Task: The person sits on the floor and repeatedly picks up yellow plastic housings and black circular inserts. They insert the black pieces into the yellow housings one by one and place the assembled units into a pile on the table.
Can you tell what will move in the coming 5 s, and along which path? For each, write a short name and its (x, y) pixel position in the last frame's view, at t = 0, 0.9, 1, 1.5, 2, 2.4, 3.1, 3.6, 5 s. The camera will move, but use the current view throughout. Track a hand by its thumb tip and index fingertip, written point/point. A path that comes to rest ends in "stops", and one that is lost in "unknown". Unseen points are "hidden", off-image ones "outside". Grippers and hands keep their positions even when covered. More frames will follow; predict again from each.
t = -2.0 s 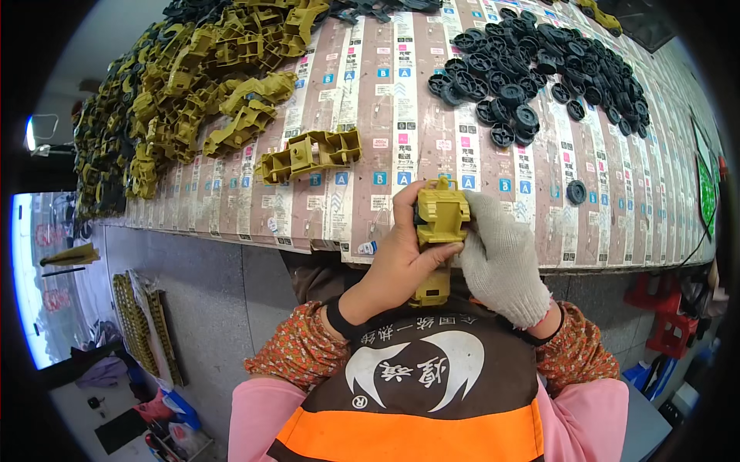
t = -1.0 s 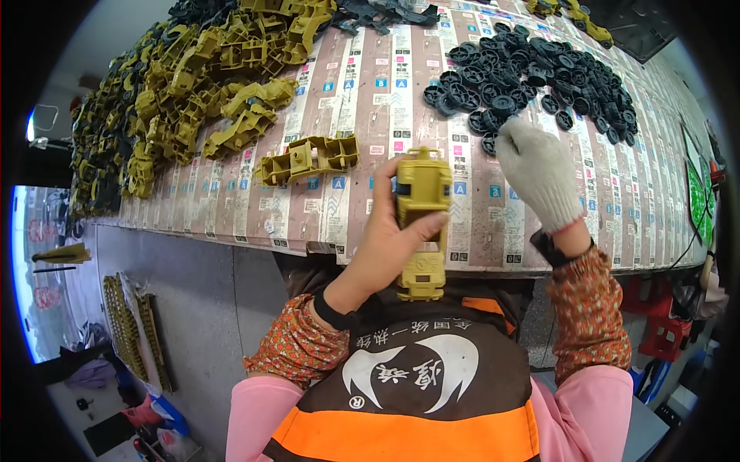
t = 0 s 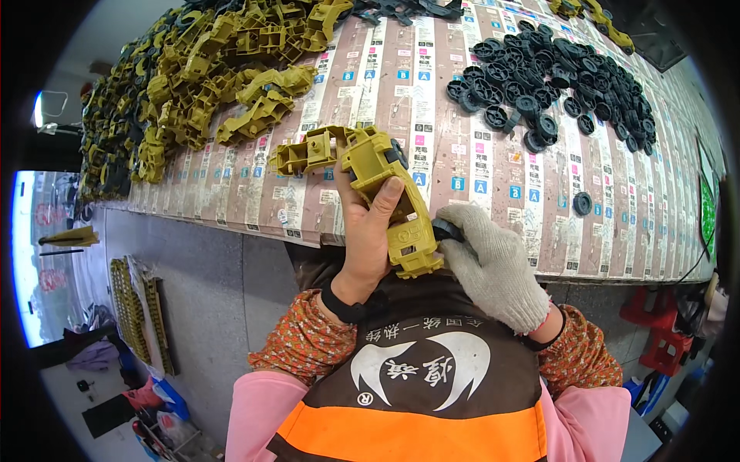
yellow plastic housing: (393, 204) (409, 162) (423, 109) outside hidden hidden hidden hidden hidden
yellow plastic housing: (321, 149) (321, 149) (321, 149) (321, 149) (337, 169) (361, 174) (405, 226) (424, 225) (420, 195)
black plastic wheel: hidden hidden hidden hidden hidden hidden (456, 167) (460, 175) (429, 132)
left hand: (398, 182)/(371, 151) (422, 165)/(358, 120) (406, 147)/(359, 104) (292, 152)/(282, 131) (363, 189)/(375, 131) (354, 133)/(374, 121) (406, 188)/(428, 177) (430, 201)/(415, 166) (431, 164)/(406, 128)
right hand: (451, 245)/(448, 218) (418, 231)/(436, 184) (437, 159)/(444, 150) outside (545, 103)/(540, 96) (521, 123)/(519, 113) (464, 173)/(460, 156) (465, 185)/(463, 164) (491, 216)/(475, 192)

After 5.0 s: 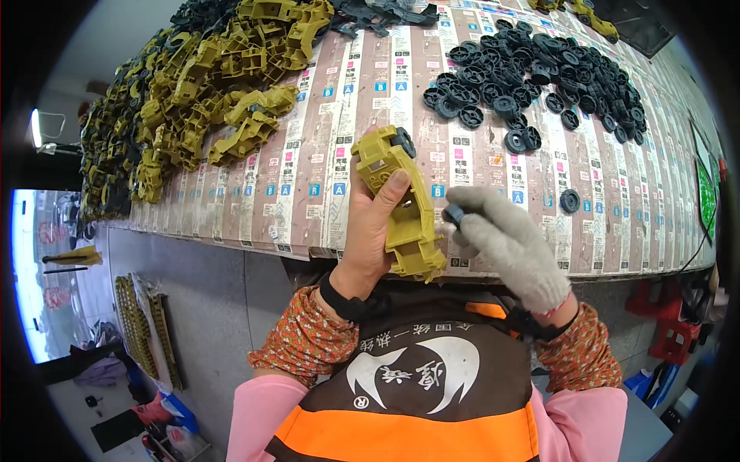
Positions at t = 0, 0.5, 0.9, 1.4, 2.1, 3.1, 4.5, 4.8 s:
yellow plastic housing: (400, 204) (403, 210) (423, 225) (460, 205) (441, 231) (450, 244) (402, 208) (403, 215)
black plastic wheel: (404, 142) (419, 160) hidden hidden hidden hidden hidden hidden
black plastic wheel: (454, 216) (446, 239) hidden hidden hidden hidden hidden hidden
black plastic wheel: (569, 201) (569, 201) (569, 201) (569, 201) (509, 201) hidden (401, 163) hidden
black plastic wheel: (516, 141) (516, 141) (516, 141) (516, 141) (516, 141) (516, 141) (448, 241) hidden
left hand: (405, 174)/(383, 139) (431, 200)/(373, 136) (449, 228)/(409, 151) (412, 202)/(418, 159) (438, 202)/(441, 186) (470, 255)/(452, 185) (412, 189)/(364, 154) (437, 213)/(353, 163)
right hand: (469, 221)/(454, 198) (455, 261)/(444, 224) (463, 266)/(443, 239) (500, 219)/(496, 210) (521, 213)/(516, 181) (498, 218)/(485, 196) (459, 259)/(451, 222) (454, 273)/(441, 234)

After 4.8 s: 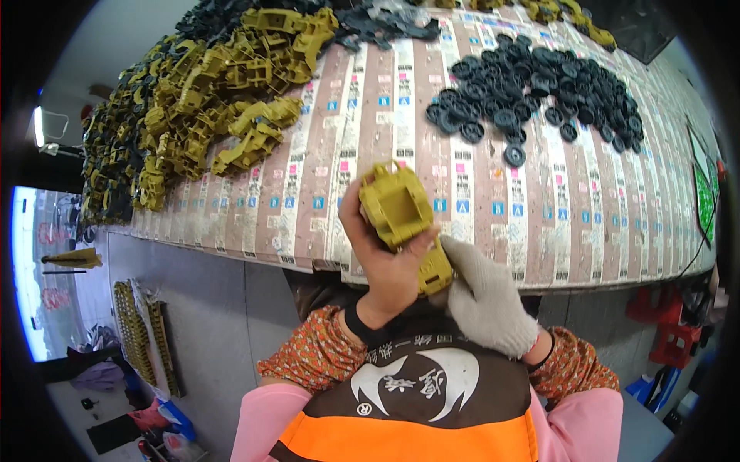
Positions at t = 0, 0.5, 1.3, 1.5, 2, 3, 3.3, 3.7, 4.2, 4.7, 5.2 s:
yellow plastic housing: (407, 229) (406, 148) hidden hidden hidden hidden hidden hidden hidden hidden hidden
yellow plastic housing: (266, 114) (266, 114) (269, 119) (284, 116) (341, 166) (409, 252) (424, 261) (420, 263) (395, 235) (389, 225) (394, 228)
black plastic wheel: hidden hidden hidden hidden hidden hidden hidden (450, 226) (411, 191) (397, 177) (403, 181)
black plastic wheel: (515, 155) (515, 155) (515, 155) (515, 155) (515, 155) (515, 155) (515, 155) (514, 154) (483, 195) (437, 256) (440, 260)
left hand: (439, 227)/(357, 178) (396, 169)/(353, 137) (290, 130)/(288, 98) (312, 121)/(306, 98) (290, 107)/(329, 107) (420, 233)/(395, 199) (444, 261)/(421, 214) (434, 225)/(428, 193) (389, 202)/(394, 183) (397, 201)/(357, 165) (405, 208)/(358, 166)
right hand: (456, 285)/(443, 246) (429, 197)/(434, 176) (477, 88)/(474, 72) (527, 122)/(522, 111) (464, 109)/(461, 99) (439, 242)/(430, 206) (454, 258)/(451, 229) (517, 166)/(519, 155) (483, 208)/(478, 189) (448, 261)/(435, 240) (446, 264)/(427, 248)

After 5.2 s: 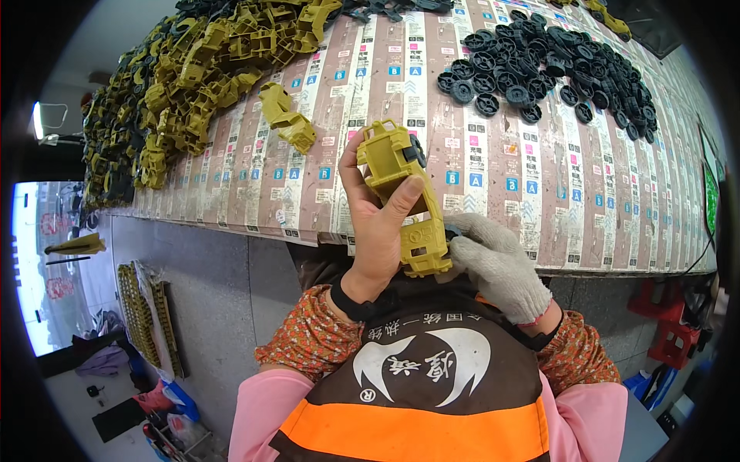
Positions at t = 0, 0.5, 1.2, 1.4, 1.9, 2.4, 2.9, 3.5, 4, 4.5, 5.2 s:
yellow plastic housing: (406, 200) (404, 199) (439, 220) (441, 207) (451, 178) (394, 185) (407, 206) (426, 211) (440, 215) (415, 203) (395, 180)
black plastic wheel: (415, 151) (410, 150) (448, 169) hidden hidden hidden hidden hidden hidden hidden hidden
black plastic wheel: (487, 104) (487, 104) (487, 104) (487, 104) (487, 104) (486, 100) (454, 141) (453, 177) (442, 163) (432, 149) (395, 120)
black plastic wheel: hidden hidden hidden hidden hidden hidden (509, 116) (509, 116) (509, 116) (507, 116) (445, 202)
left hand: (418, 179)/(368, 135) (419, 181)/(360, 133) (465, 238)/(402, 179) (466, 229)/(426, 147) (394, 171)/(403, 125) (386, 162)/(400, 150) (412, 182)/(417, 168) (445, 206)/(402, 153) (457, 219)/(419, 157) (430, 180)/(417, 161) (395, 152)/(397, 140)
right hand: (458, 240)/(438, 222) (459, 238)/(447, 219) (461, 269)/(440, 230) (481, 235)/(466, 196) (500, 197)/(498, 181) (490, 106)/(502, 100) (458, 144)/(459, 127) (466, 183)/(458, 162) (480, 204)/(464, 180) (517, 120)/(514, 104) (453, 212)/(442, 183)

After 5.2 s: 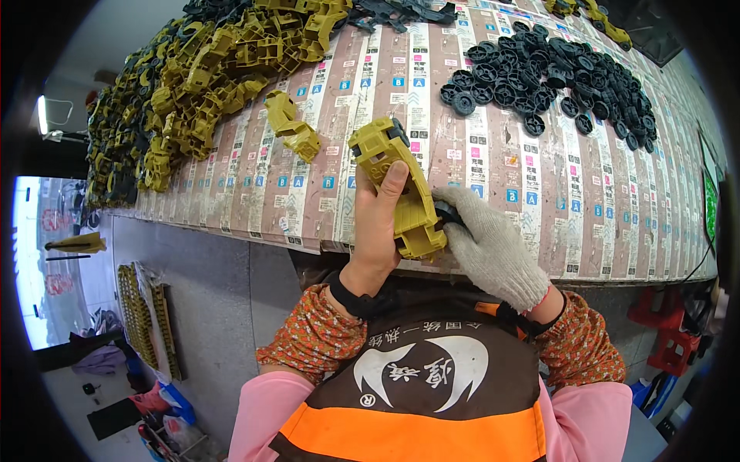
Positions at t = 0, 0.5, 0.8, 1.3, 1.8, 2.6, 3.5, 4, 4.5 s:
yellow plastic housing: (398, 191) (407, 193) (432, 206) (410, 89) outside hidden hidden hidden hidden
yellow plastic housing: (293, 126) (293, 126) (293, 126) (293, 126) (293, 126) (332, 142) (395, 226) (426, 196) (422, 217)
black plastic wheel: (399, 132) (415, 145) (441, 160) hidden hidden hidden hidden hidden hidden
left hand: (398, 163)/(400, 151) (426, 185)/(387, 151) (450, 225)/(394, 169) (368, 150)/(342, 117) (259, 154)/(241, 148) (316, 126)/(333, 111) (407, 202)/(388, 162) (454, 219)/(413, 168) (456, 228)/(422, 171)
right hand: (454, 222)/(443, 194) (461, 235)/(447, 197) (453, 262)/(440, 219) (439, 102)/(436, 112) outside (505, 109)/(503, 101) (436, 182)/(430, 152) (448, 212)/(440, 162) (448, 225)/(433, 173)

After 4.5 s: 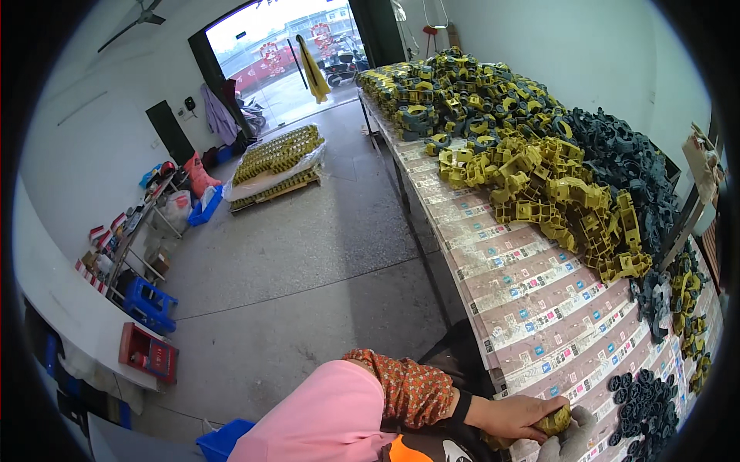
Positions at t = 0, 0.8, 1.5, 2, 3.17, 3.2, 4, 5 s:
yellow plastic housing: (548, 420) (536, 418) (530, 433) (524, 434) (533, 414) (534, 415) (542, 411) (549, 422)
left hand: (540, 441)/(566, 400) (559, 418)/(564, 384) (554, 433)/(559, 405) (548, 428)/(554, 403) (555, 398)/(559, 393) (555, 398)/(559, 393) (558, 403)/(562, 385) (550, 437)/(576, 389)
right hand: (555, 437)/(578, 409) (616, 426)/(636, 404) (587, 458)/(598, 450) (595, 449)/(601, 448) (587, 457)/(599, 442) (588, 457)/(600, 443) (533, 448)/(541, 438) (530, 456)/(543, 440)

